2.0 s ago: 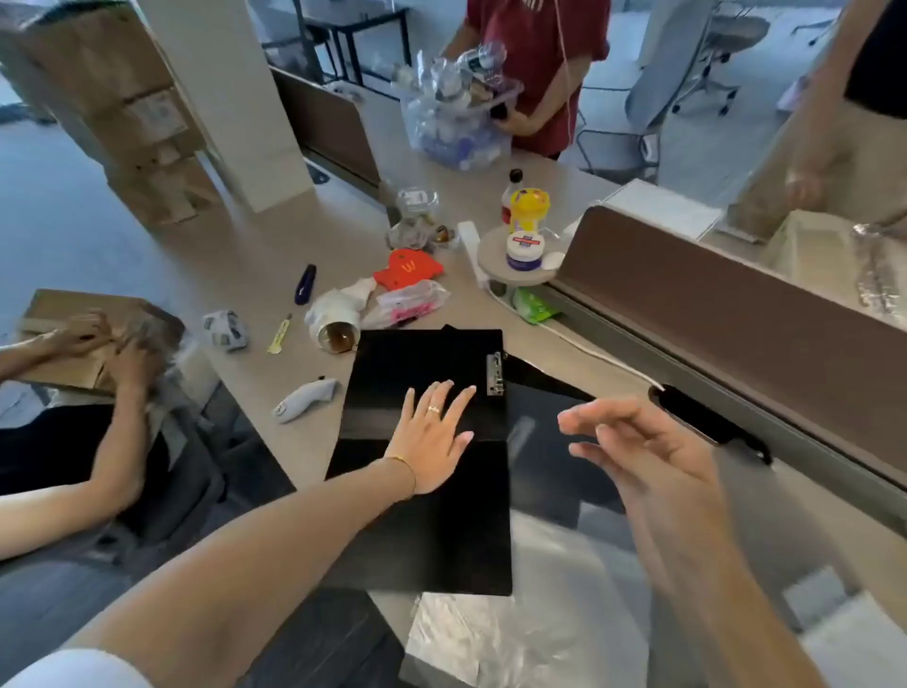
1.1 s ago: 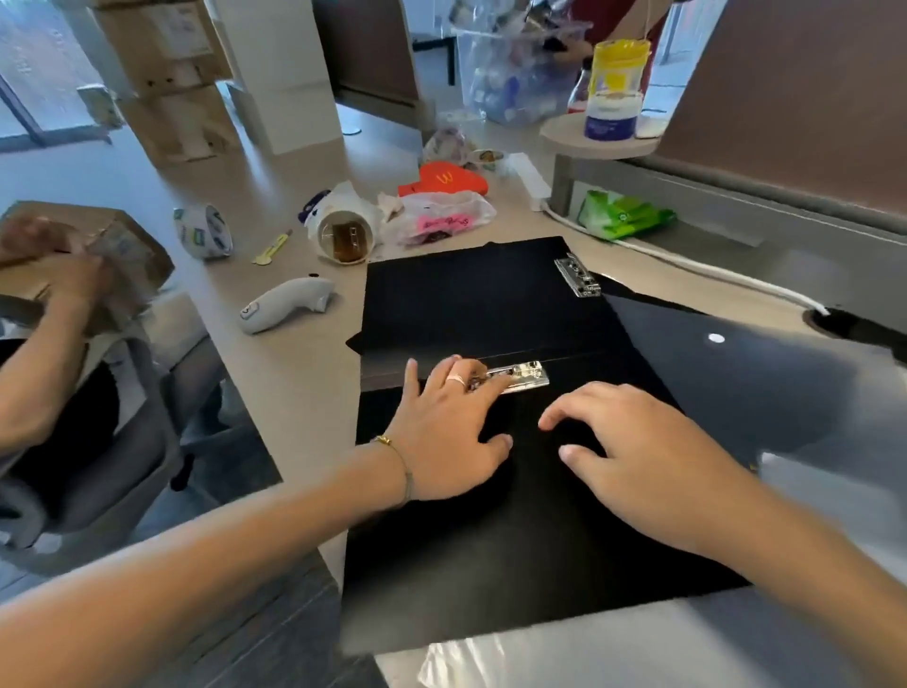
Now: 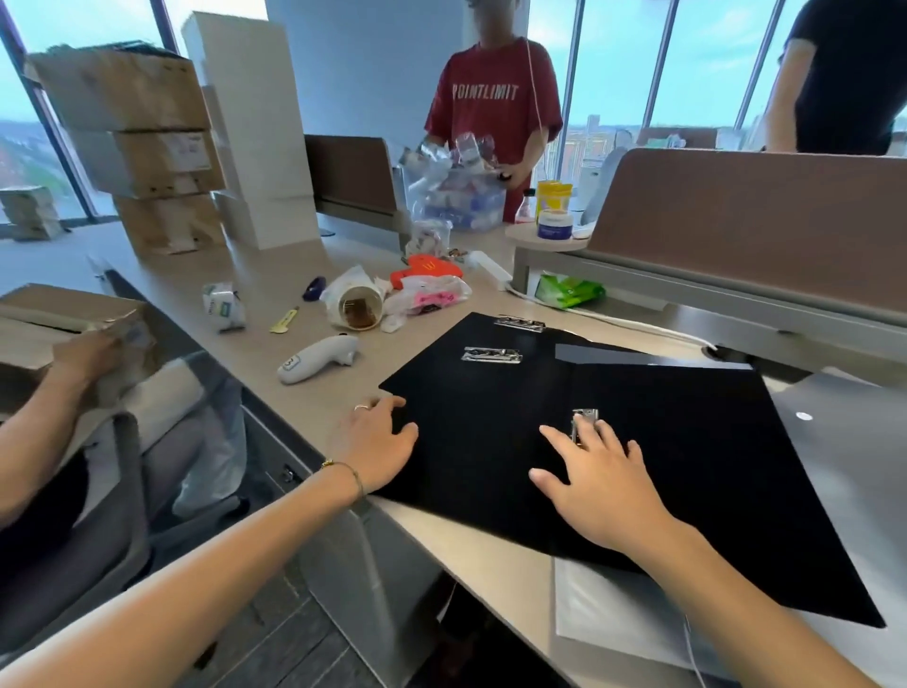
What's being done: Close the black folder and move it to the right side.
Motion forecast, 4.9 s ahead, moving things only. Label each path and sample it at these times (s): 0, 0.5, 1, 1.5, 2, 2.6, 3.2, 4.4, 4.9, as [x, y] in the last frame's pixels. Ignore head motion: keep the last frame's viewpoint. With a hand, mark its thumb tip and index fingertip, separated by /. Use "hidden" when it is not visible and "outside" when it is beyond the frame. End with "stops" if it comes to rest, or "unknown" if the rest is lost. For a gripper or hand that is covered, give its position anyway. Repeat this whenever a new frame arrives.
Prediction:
black clip folder with white spine label: [581, 454] [571, 455] [581, 435] [678, 458] [694, 476] [680, 471] [831, 438] outside outside
left hand: [415, 423]/[406, 405] [397, 400]/[397, 388] [419, 302]/[441, 285] [623, 340]/[636, 306] [635, 450]/[597, 408] [622, 389]/[580, 371] [738, 348]/[736, 333] outside outside
right hand: [534, 465]/[543, 421] [530, 475]/[537, 431] [552, 420]/[559, 385] [740, 255]/[705, 234] [798, 487]/[799, 442] [766, 522]/[769, 471] outside unknown

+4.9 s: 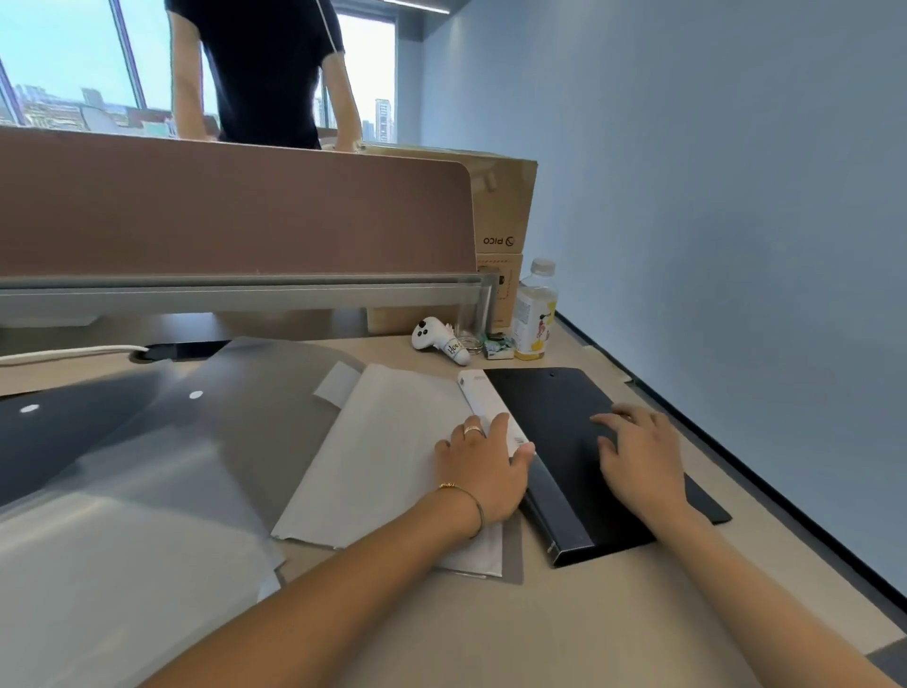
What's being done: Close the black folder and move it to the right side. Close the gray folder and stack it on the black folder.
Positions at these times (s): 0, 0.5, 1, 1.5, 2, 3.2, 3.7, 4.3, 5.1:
translucent gray folder with string closure: [326, 440] [326, 440] [326, 440] [271, 460] [220, 478] [374, 462] [376, 414] [356, 351] [533, 400]
left hand: [526, 441]/[502, 414] [301, 447]/[289, 420] [116, 465]/[94, 427] [56, 412]/[52, 386] [132, 335]/[165, 323] [286, 417]/[287, 423] [308, 370]/[320, 358] [279, 303]/[290, 280] [439, 389]/[441, 382]
right hand: [604, 439]/[594, 419] [366, 442]/[356, 401] [282, 495]/[281, 465] [272, 506]/[261, 478] [241, 439]/[233, 425] [487, 494]/[487, 441] [468, 468]/[473, 426] [466, 409]/[475, 370] [626, 402]/[630, 358]

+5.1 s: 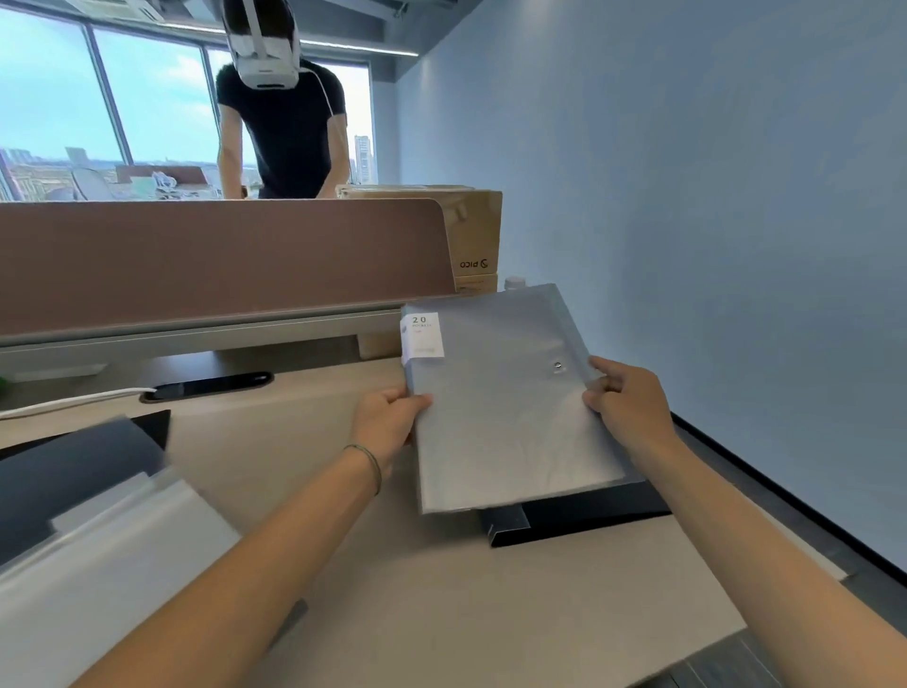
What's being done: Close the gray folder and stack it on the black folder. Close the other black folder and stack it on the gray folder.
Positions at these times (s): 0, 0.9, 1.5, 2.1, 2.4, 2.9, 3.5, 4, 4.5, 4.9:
translucent gray folder with string closure: [507, 400] [545, 447] [537, 447] [549, 446] stops
black clip folder with white spine label: [120, 430] [120, 430] [120, 430] [120, 430] [120, 430] [120, 430] [120, 430] outside outside outside
left hand: [427, 398]/[428, 393] [485, 452]/[470, 460] [481, 444]/[471, 413] [368, 388]/[366, 356] [213, 391]/[214, 361] outside outside outside outside outside
right hand: [591, 396]/[592, 358] [609, 454]/[614, 438] [603, 451]/[601, 446] [444, 395]/[440, 351] [297, 402]/[290, 350] outside outside outside outside outside

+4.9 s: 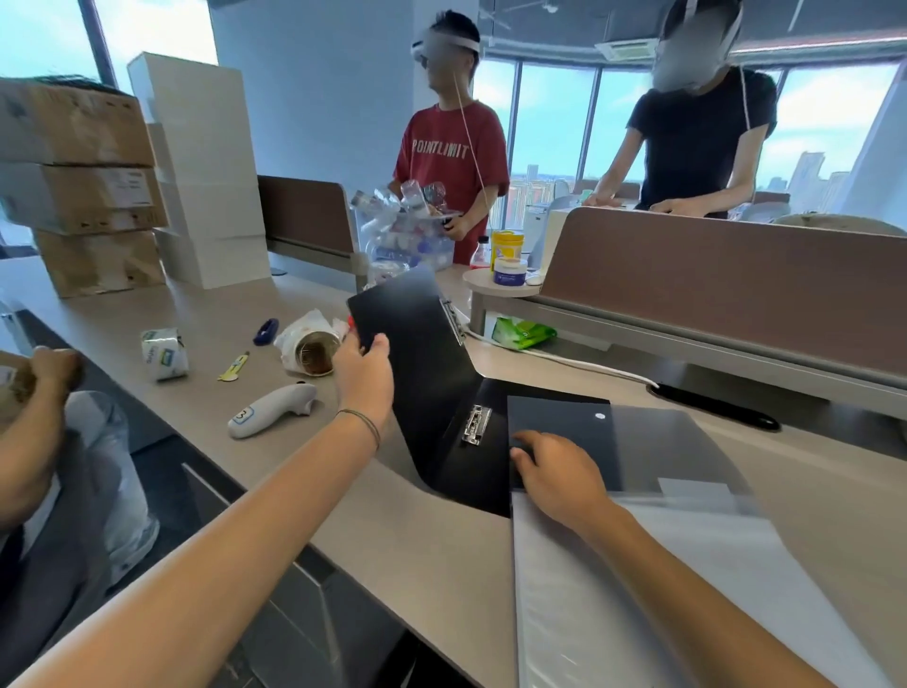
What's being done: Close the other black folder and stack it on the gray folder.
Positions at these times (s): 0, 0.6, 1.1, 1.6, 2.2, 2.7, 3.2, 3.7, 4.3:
black clip folder with white spine label: [446, 404] [520, 406] [550, 429] [538, 441] [531, 398] [461, 356] [452, 353] [627, 388] outside
left hand: [378, 335]/[379, 323] [534, 369]/[547, 359] [521, 416]/[518, 397] [485, 431]/[475, 421] [464, 389]/[473, 399] [395, 359]/[398, 347] [371, 365]/[363, 349] [563, 406]/[525, 377] outside
right hand: [517, 446]/[513, 436] [576, 365]/[575, 325] [617, 437]/[603, 427] [616, 477]/[611, 453] [647, 477]/[638, 469] [556, 442]/[556, 420] [516, 386]/[528, 353] [706, 419]/[749, 398] outside

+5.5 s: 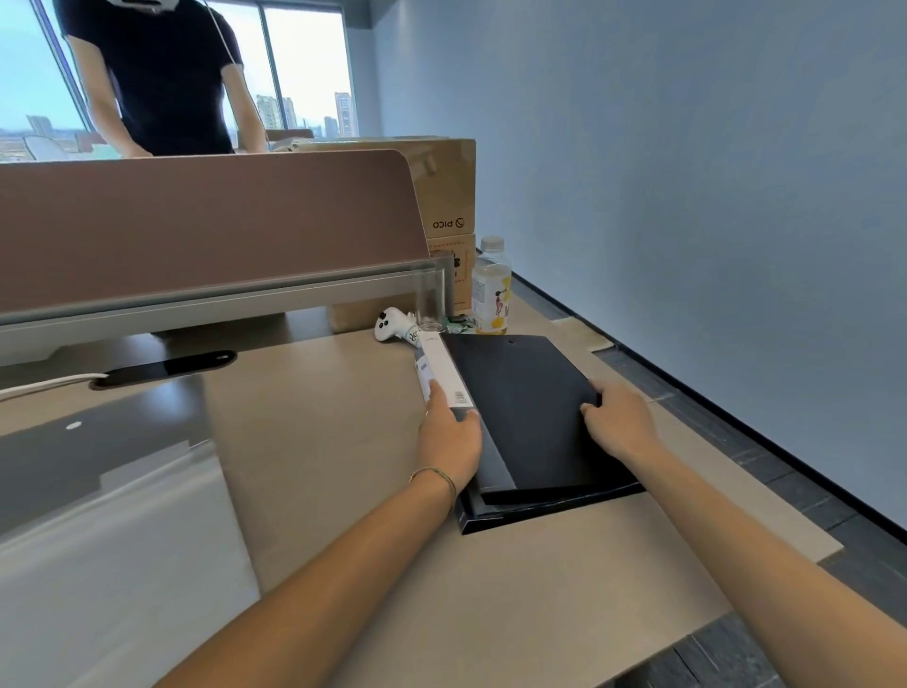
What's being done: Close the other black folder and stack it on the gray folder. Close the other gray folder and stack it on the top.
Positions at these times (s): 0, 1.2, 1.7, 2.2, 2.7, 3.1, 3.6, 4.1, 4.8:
translucent gray folder with string closure: [99, 532] [99, 532] [101, 566] [76, 578] [104, 563] [140, 546] [143, 548] [142, 537] [210, 510]
left hand: [468, 407]/[434, 375] [193, 434]/[189, 391] [88, 555]/[89, 506] [84, 527]/[55, 498] [117, 555]/[95, 542] [85, 535]/[95, 511] outside outside [135, 446]/[168, 433]
right hand: [587, 409]/[574, 395] [298, 429]/[287, 377] [164, 490]/[137, 438] [169, 632]/[148, 499] [277, 469]/[274, 423] [237, 496]/[284, 440] [247, 490]/[301, 429] [251, 482]/[283, 422] [287, 459]/[294, 429]

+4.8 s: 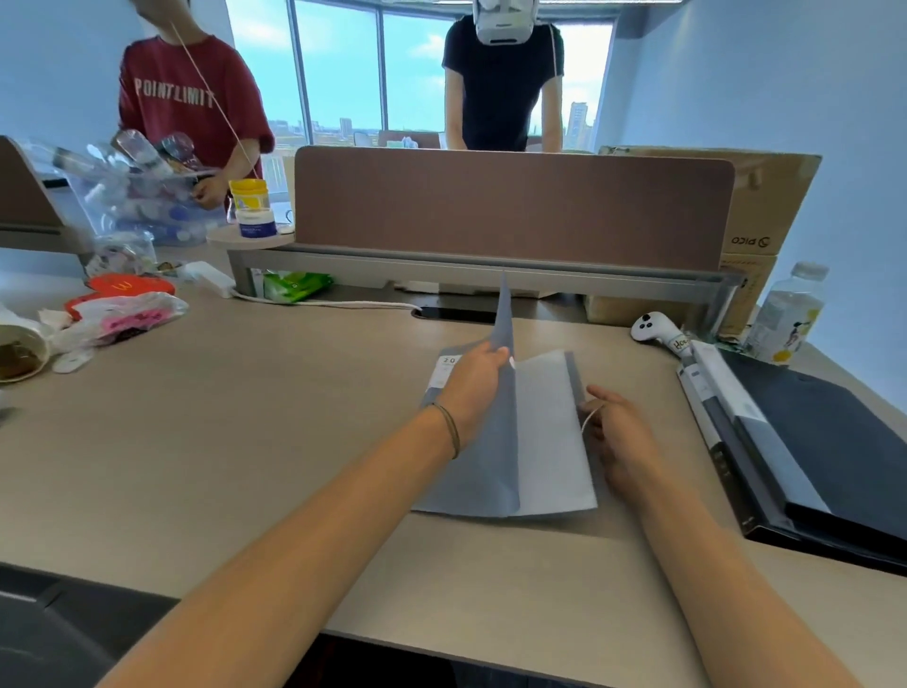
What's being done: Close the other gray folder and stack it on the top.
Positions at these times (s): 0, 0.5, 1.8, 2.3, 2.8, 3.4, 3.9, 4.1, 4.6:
black clip folder with white spine label: [765, 522] [765, 522] [765, 522] [765, 522] [765, 522] [765, 522] [790, 348] [771, 339] [723, 336]
translucent gray folder with string closure: [737, 440] [737, 440] hidden hidden hidden hidden [802, 343] [782, 333] [730, 331]
black clip folder with white spine label: [822, 433] [822, 433] [822, 433] [822, 433] [822, 433] [822, 433] [869, 331] [843, 318] [765, 316]
translucent gray folder with string closure: [503, 426] [491, 421] [639, 380] [857, 417] [850, 446] [836, 449] [828, 334] [807, 325] [743, 323]
left hand: [503, 357]/[510, 356] [597, 440]/[587, 408] [547, 351]/[558, 346] [760, 382]/[744, 368] [782, 400]/[719, 374] [763, 397]/[746, 401] [738, 320]/[719, 266] [725, 321]/[692, 271] [676, 311]/[643, 296]
right hand: [579, 408]/[581, 388] [572, 411]/[562, 406] [731, 379]/[729, 334] outside outside [880, 472]/[901, 438] [894, 383]/outside [861, 373]/[887, 351] [792, 375]/[815, 349]

